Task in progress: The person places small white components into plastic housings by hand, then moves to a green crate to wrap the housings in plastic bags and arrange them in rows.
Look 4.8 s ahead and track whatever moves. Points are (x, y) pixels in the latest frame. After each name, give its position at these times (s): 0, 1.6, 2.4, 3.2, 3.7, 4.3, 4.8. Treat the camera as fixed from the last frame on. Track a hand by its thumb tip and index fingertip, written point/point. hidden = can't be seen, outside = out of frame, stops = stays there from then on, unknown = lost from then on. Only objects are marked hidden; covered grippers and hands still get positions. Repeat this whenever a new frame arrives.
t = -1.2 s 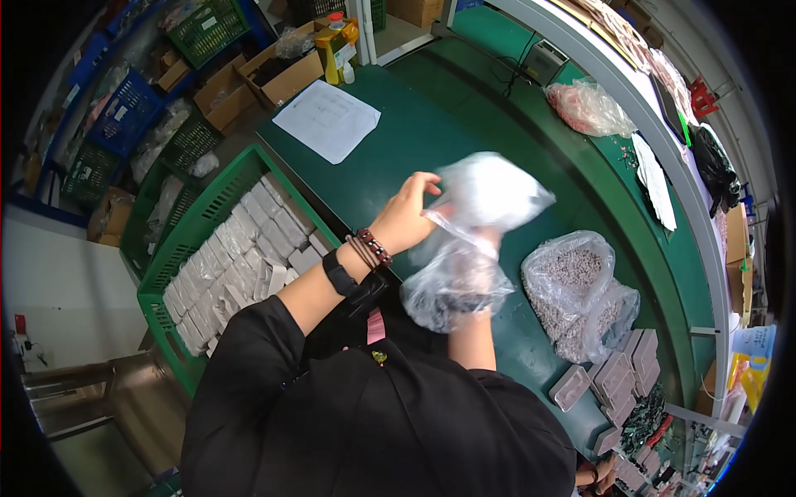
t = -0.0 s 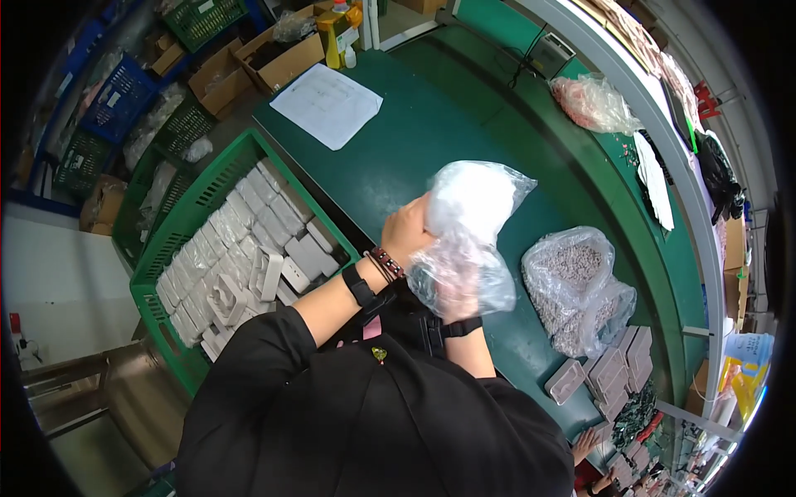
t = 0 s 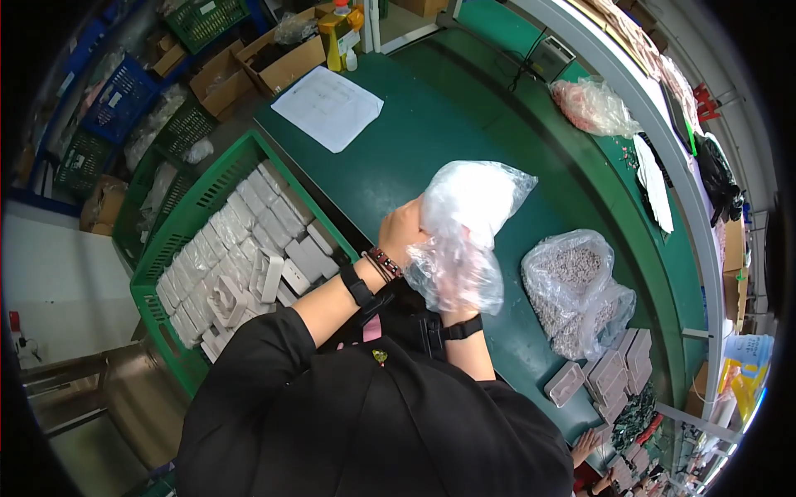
clear bag of small white components: (468, 217) (449, 214) (421, 129) (462, 123) (432, 194) stops
white plastic housing: (225, 301) (225, 301) (223, 304) (229, 349) stops
left hand: (441, 226)/(433, 199) (442, 244)/(439, 227) (231, 315)/(219, 300) (123, 281)/(124, 266) (191, 262)/(192, 243) (330, 249)/(326, 243) (308, 235)/(311, 232)
right hand: (465, 236)/(454, 221) (477, 228)/(481, 217) (280, 267)/(276, 250) (470, 137)/(483, 114) (423, 219)/(431, 207) (332, 232)/(334, 217) (331, 231)/(335, 217)

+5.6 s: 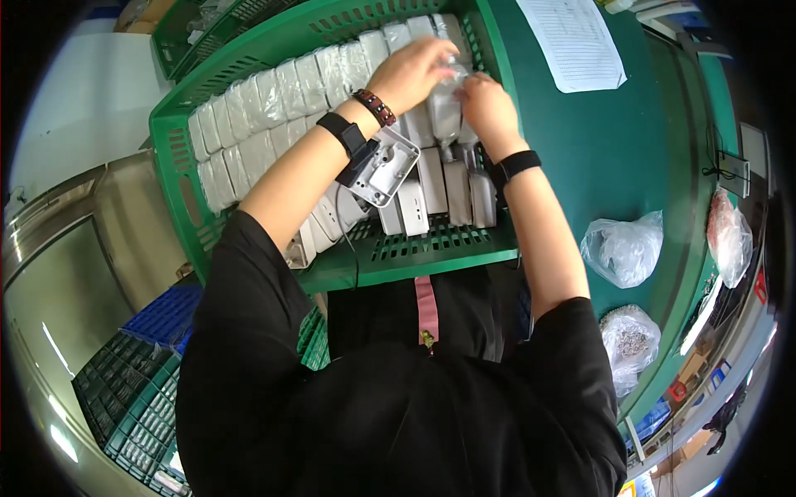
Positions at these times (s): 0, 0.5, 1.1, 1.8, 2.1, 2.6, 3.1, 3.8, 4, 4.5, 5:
white plastic housing: (384, 168) (371, 190) (388, 201) (388, 201) (388, 201) (407, 208) (208, 234) hidden hidden hidden hidden
bunch of empty clear plastic bags: (450, 106) (451, 105) (464, 103) (498, 84) (468, 149) (496, 142) (496, 141) (507, 144) stops
clear plastic bag: hidden hidden hidden hidden hidden hidden hidden (408, 108) (408, 108) (400, 122) (394, 112)
left hand: (450, 80)/(447, 67) (389, 159)/(389, 146) (435, 123)/(416, 111) (424, 101)/(425, 101) (415, 154)/(418, 129) (438, 176)/(431, 166) (183, 222)/(178, 208) (411, 159)/(434, 151) (413, 177)/(437, 168) (402, 135)/(411, 132) (389, 61)/(393, 61)
right hand: (460, 93)/(463, 88) (475, 83)/(471, 85) (480, 72)/(478, 73) (549, 38)/(585, 22) (486, 181)/(474, 164) (518, 196)/(509, 180) (520, 193)/(513, 175) (528, 195)/(527, 169) (526, 195)/(524, 169) (518, 192)/(518, 169) (516, 190)/(516, 166)

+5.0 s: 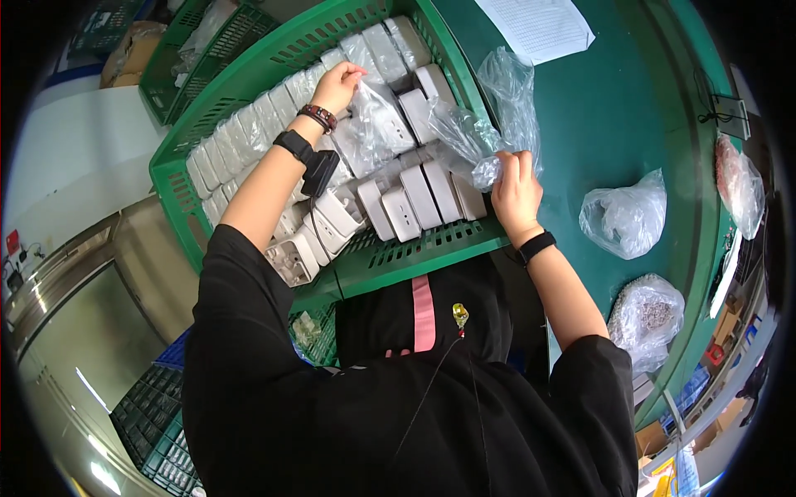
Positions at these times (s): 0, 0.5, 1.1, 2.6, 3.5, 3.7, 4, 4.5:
bunch of empty clear plastic bags: (488, 127) (489, 129) (491, 138) (482, 163) (559, 181) (535, 176) (485, 155) (520, 176)
clear plastic bag: (376, 122) (394, 142) (394, 140) hidden hidden hidden hidden hidden
clear plastic bag: hidden hidden hidden (365, 134) (378, 138) (385, 134) (416, 167) hidden
left hand: (360, 74)/(364, 73) (382, 99)/(381, 93) (396, 106)/(397, 109) (355, 111)/(348, 110) (379, 142)/(377, 140) (386, 138)/(380, 138) (406, 156)/(402, 149) (365, 172)/(377, 165)
right hand: (505, 178)/(499, 154) (503, 181)/(498, 159) (505, 189)/(505, 163) (481, 221)/(478, 216) (591, 229)/(595, 222) (532, 209)/(537, 201) (447, 197)/(448, 192) (582, 210)/(587, 208)

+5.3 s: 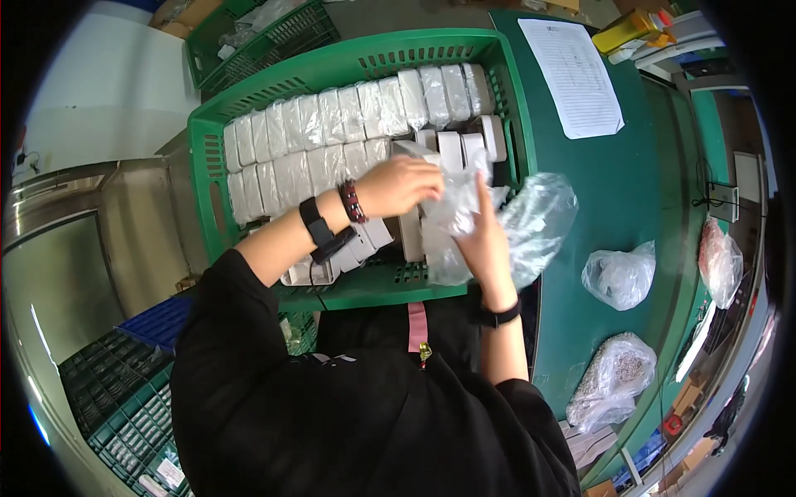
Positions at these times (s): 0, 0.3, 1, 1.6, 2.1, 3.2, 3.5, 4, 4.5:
bunch of empty clear plastic bags: (504, 230) (575, 204) (547, 223) (535, 214) (534, 224) (466, 244) (534, 214) (519, 211) (460, 236)
clear plastic bag: hidden hidden (329, 169) (329, 169) (329, 169) (329, 169) (330, 167) (333, 163) (323, 186)
left hand: (435, 191)/(432, 185) (389, 178)/(394, 164) (368, 236)/(365, 226) (320, 222)/(314, 221) (379, 194)/(384, 191) (409, 234)/(406, 228) (345, 189)/(353, 174) (333, 198)/(338, 194) (324, 168)/(314, 163)
right hand: (462, 229)/(474, 185) (624, 238)/(619, 237) (557, 266)/(562, 262) (531, 250)/(535, 245) (531, 270)/(536, 263) (428, 224)/(450, 195) (587, 253)/(582, 247) (551, 244)/(554, 248) (448, 252)/(447, 239)

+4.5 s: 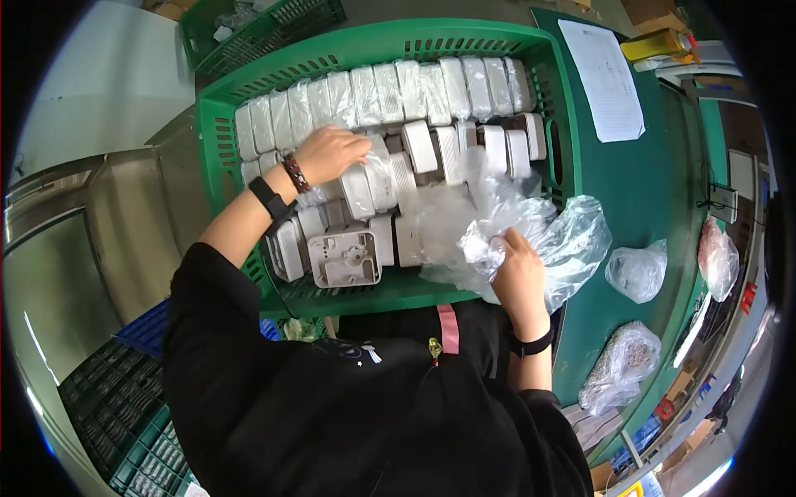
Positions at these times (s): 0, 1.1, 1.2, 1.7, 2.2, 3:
bunch of empty clear plastic bags: (512, 236) (487, 234) (488, 242) (493, 241) (499, 224) (501, 194)
clear plastic bag: (368, 180) (371, 175) (372, 168) (372, 129) (390, 122) (385, 99)
left hand: (365, 160)/(354, 154) (363, 158)/(357, 152) (361, 133)/(357, 130) (353, 125)/(343, 122) (384, 168)/(390, 163) (400, 139)/(401, 128)
right hand: (501, 251)/(500, 238) (481, 250)/(489, 215) (491, 245)/(502, 206) (483, 257)/(474, 209) (492, 233)/(518, 183) (515, 223)/(525, 198)

